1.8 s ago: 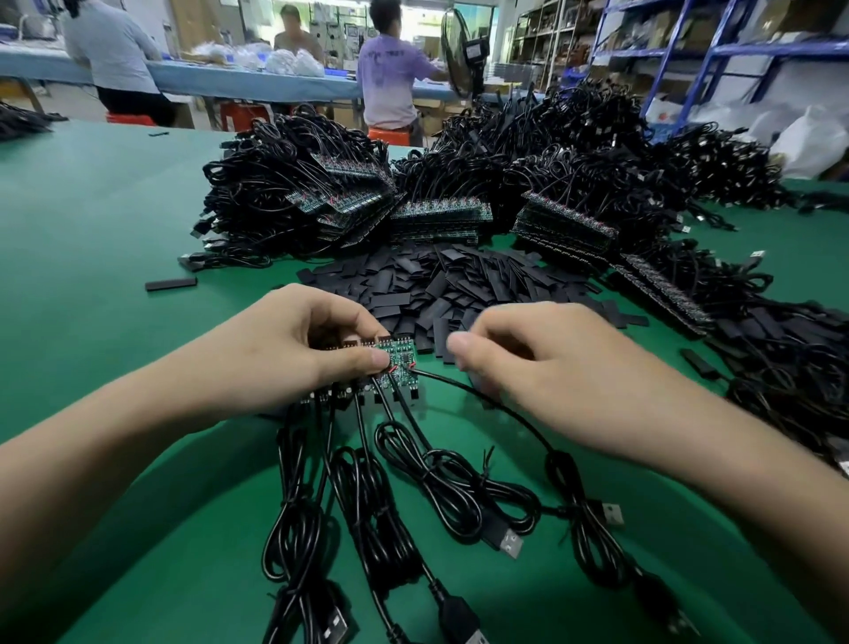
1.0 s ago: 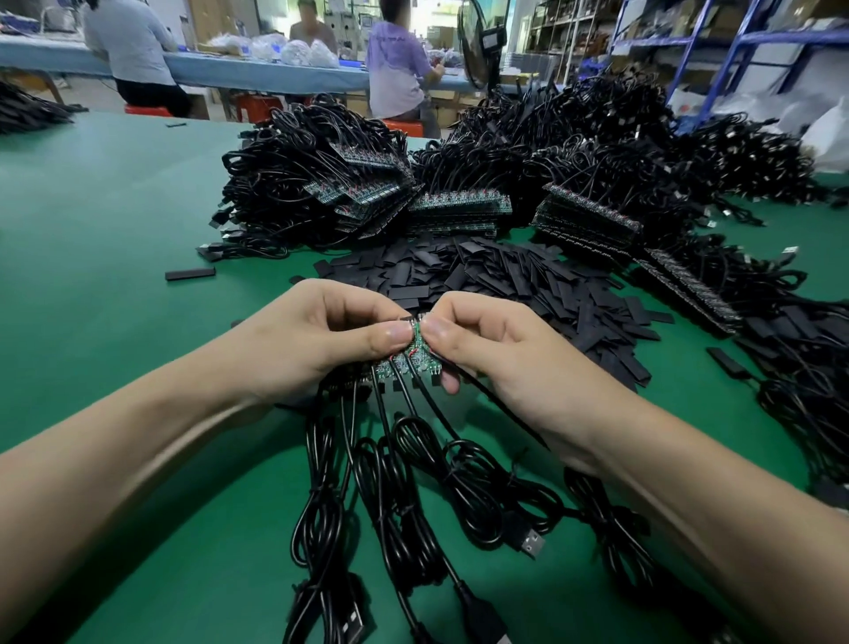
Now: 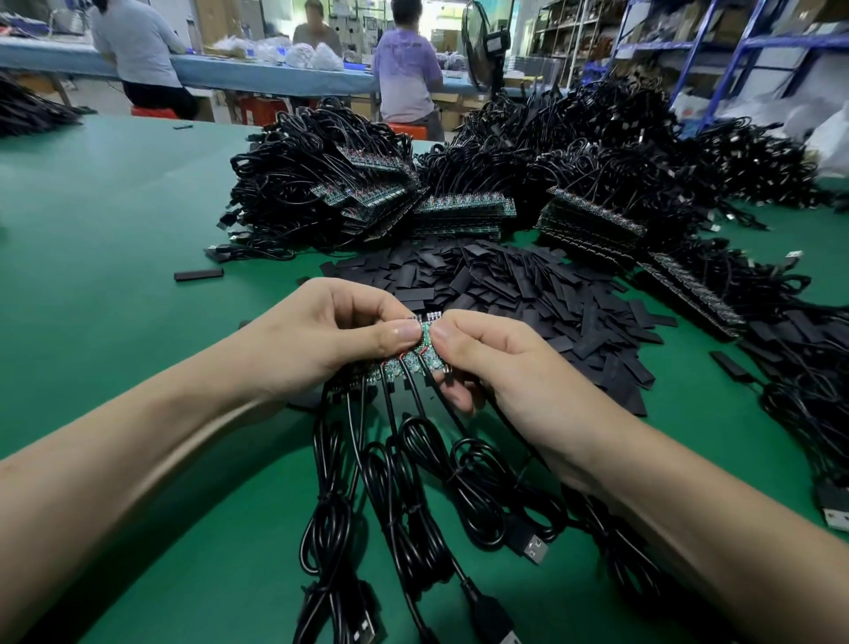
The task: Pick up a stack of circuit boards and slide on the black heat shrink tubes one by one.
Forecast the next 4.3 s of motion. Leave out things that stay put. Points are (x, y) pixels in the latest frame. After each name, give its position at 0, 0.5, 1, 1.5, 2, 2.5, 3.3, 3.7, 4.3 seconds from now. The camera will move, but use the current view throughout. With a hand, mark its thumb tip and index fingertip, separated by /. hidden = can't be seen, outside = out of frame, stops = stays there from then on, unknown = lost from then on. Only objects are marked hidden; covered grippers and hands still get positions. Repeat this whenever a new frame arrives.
circuit board strip with USB cables: (378, 369) (371, 343) (286, 373) stops
small circuit board with USB cable: (439, 348) (468, 338) (561, 391) (526, 380) (539, 360) (541, 356) (513, 395) (511, 391) (509, 376)
black heat shrink tube: hidden (440, 375) (440, 375) (454, 380) (500, 389) (494, 362) (485, 389) (486, 387) (480, 370)
left hand: (433, 340)/(421, 356) (417, 312)/(408, 330) (389, 352)/(395, 347) (464, 384)/(458, 375) (526, 387)/(526, 376) (508, 385)/(498, 362) (496, 408)/(502, 389) (488, 408)/(496, 386) (499, 386)/(495, 365)
right hand: (429, 331)/(439, 377) (454, 306)/(463, 364) (538, 378)/(602, 421) (506, 388)/(536, 399) (519, 361)/(509, 387) (553, 338)/(517, 378) (519, 384)/(500, 398) (509, 379)/(509, 402) (510, 389)/(526, 380)

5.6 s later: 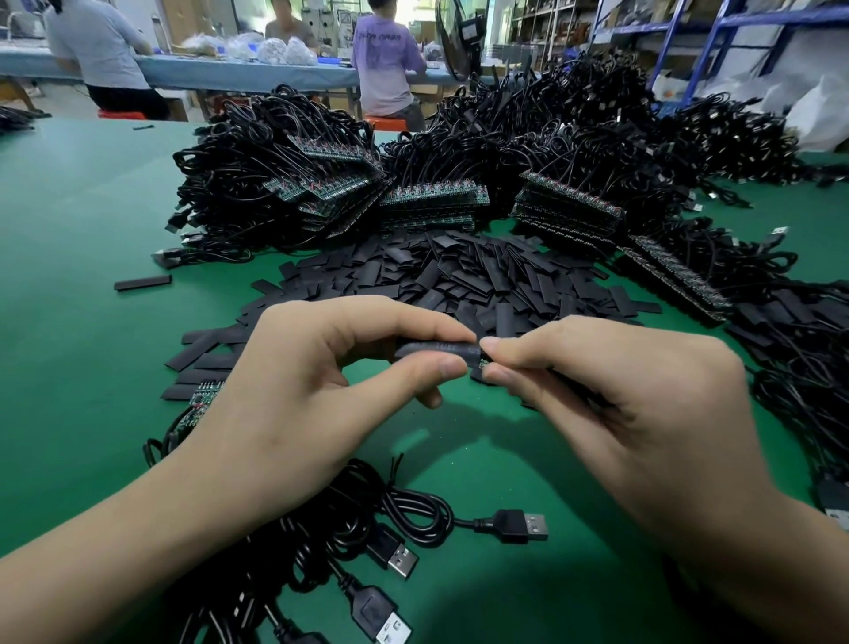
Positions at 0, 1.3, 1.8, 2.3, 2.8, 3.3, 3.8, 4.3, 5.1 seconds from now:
circuit board strip with USB cables: (204, 398) (204, 398) (204, 398) (204, 398) (204, 398) (236, 407) (254, 386) (338, 391) (380, 404)
small circuit board with USB cable: hidden (479, 354) (466, 371) (457, 376) (549, 333) (766, 326) hidden hidden hidden
small circuit board with USB cable: hidden hidden hidden hidden hidden (294, 401) (314, 371) (404, 367) (444, 388)
black heat shrink tube: (440, 353) (437, 328) (439, 335) (433, 339) (517, 322) (752, 317) hidden hidden hidden
left hand: (455, 361)/(471, 337) (453, 354)/(441, 286) (477, 389)/(444, 304) (446, 392)/(439, 314) (400, 301)/(398, 268) (308, 364)/(299, 369) (312, 365)/(306, 360) (393, 353)/(402, 351) (420, 372)/(427, 388)

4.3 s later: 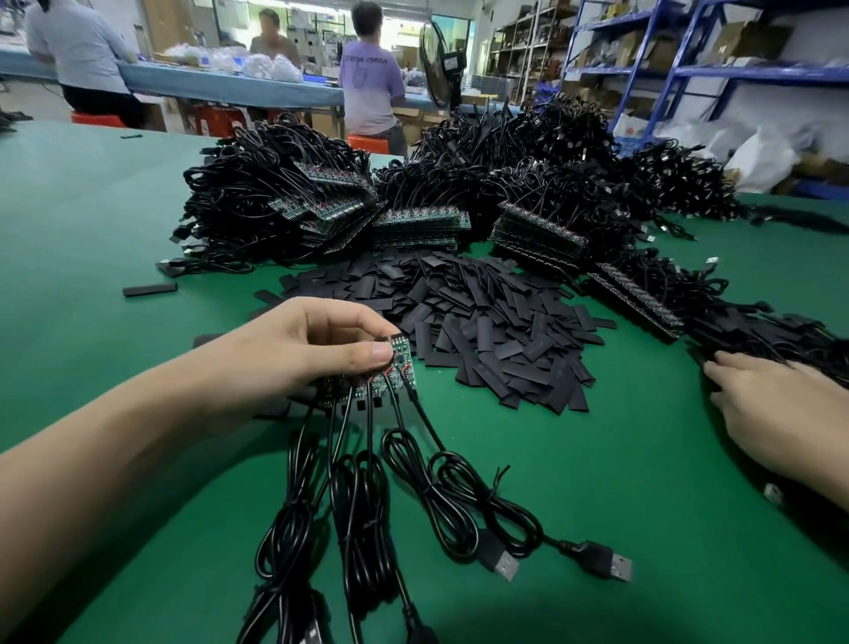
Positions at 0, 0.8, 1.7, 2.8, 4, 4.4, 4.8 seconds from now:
circuit board strip with USB cables: (365, 376) (399, 386) (366, 377) (322, 502) stops
small circuit board with USB cable: (405, 365) (438, 382) (497, 350) (520, 324) (453, 394) (451, 402) (455, 411)
black heat shrink tube: hidden hidden hidden (474, 363) (421, 381) (418, 389) (428, 406)
left hand: (398, 353)/(401, 352) (420, 368)/(424, 382) (391, 353)/(384, 350) (480, 346)/(488, 351) (429, 396)/(427, 374) (427, 404)/(427, 380) (439, 424)/(446, 395)
right hand: (721, 383)/(705, 353) (431, 364)/(460, 411) (489, 319)/(489, 372) (498, 333)/(528, 372) (461, 393)/(462, 420) (459, 401)/(464, 429) (450, 409)/(456, 431)

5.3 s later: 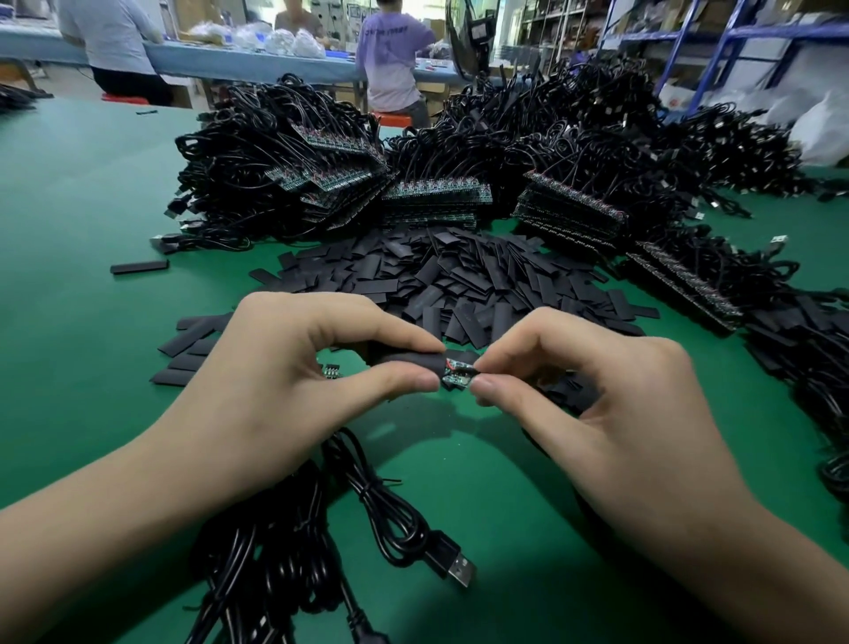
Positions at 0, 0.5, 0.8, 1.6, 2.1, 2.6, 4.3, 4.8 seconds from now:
small circuit board with USB cable: (459, 372) (460, 359) (460, 368) (468, 366) (466, 371) (457, 353) (464, 403) (462, 402)
black heat shrink tube: (415, 363) (418, 357) (419, 363) (425, 362) (426, 365) (426, 310) (455, 360) (458, 374)
left hand: (452, 393)/(445, 354) (441, 371)/(451, 339) (444, 381)/(452, 345) (460, 391)/(466, 355) (450, 385)/(461, 345) (456, 357)/(426, 277) (465, 415)/(469, 319) (463, 448)/(447, 344)
right hand: (474, 387)/(487, 388) (482, 373)/(473, 367) (477, 383)/(475, 381) (466, 391)/(471, 381) (462, 389)/(466, 387) (468, 377)/(459, 339) (472, 405)/(473, 404) unknown

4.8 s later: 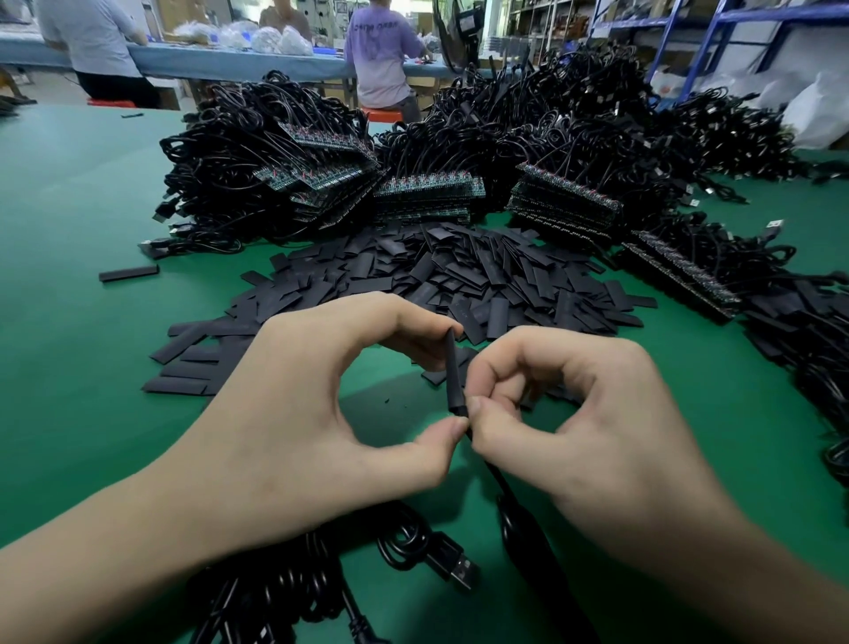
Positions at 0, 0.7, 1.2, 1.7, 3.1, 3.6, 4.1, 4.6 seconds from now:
circuit board strip with USB cables: (272, 578) (272, 578) (272, 578) (272, 578) (305, 355) (315, 358) (219, 601) (219, 601)
small circuit board with USB cable: (459, 401) (455, 399) (460, 412) (430, 374) hidden hidden hidden hidden
small circuit board with USB cable: hidden hidden hidden hidden (373, 327) (370, 346) (534, 344) (505, 349)
black heat shrink tube: (454, 373) (443, 360) (450, 370) (413, 328) hidden hidden hidden hidden
left hand: (461, 450)/(443, 342) (458, 410)/(461, 343) (456, 427)/(466, 353) (423, 377)/(421, 318) (350, 320)/(356, 353) (364, 315)/(366, 359) (338, 337)/(344, 337) (460, 370)/(450, 357)

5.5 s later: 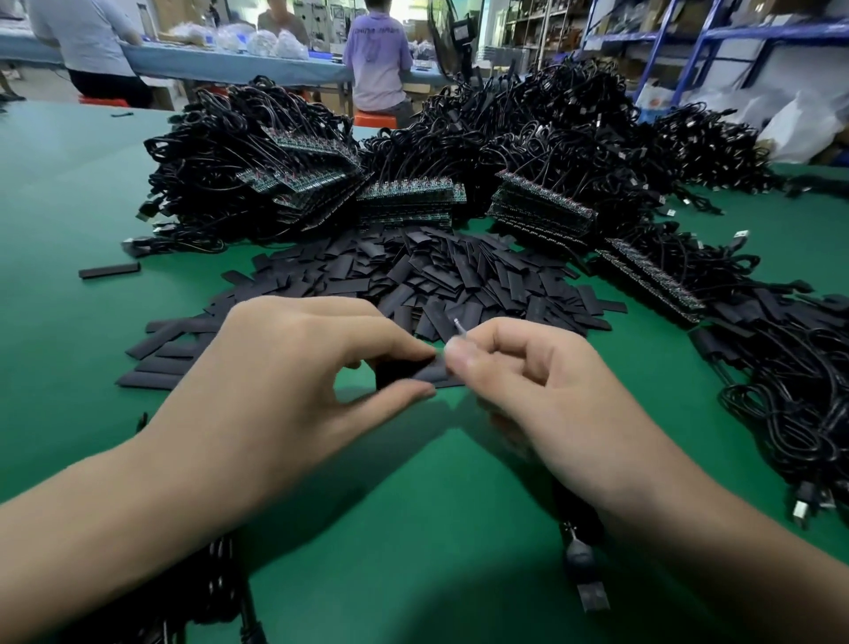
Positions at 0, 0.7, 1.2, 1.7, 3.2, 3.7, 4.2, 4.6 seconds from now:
small circuit board with USB cable: (462, 332) (431, 401) (431, 413) (430, 400) (435, 373) (436, 367) (402, 341) (401, 357)
black heat shrink tube: (405, 372) (391, 391) (391, 393) (392, 396) (394, 365) (388, 340) (382, 315) (384, 317)
left hand: (429, 394)/(416, 366) (417, 420)/(412, 391) unknown
right hand: (461, 342)/(444, 380) (422, 409)/(417, 435) (424, 419)/(428, 443) (422, 412)/(416, 418) (433, 380)/(443, 380) (426, 381)/(439, 382) (423, 383)/(407, 344) (416, 403)/(407, 357)

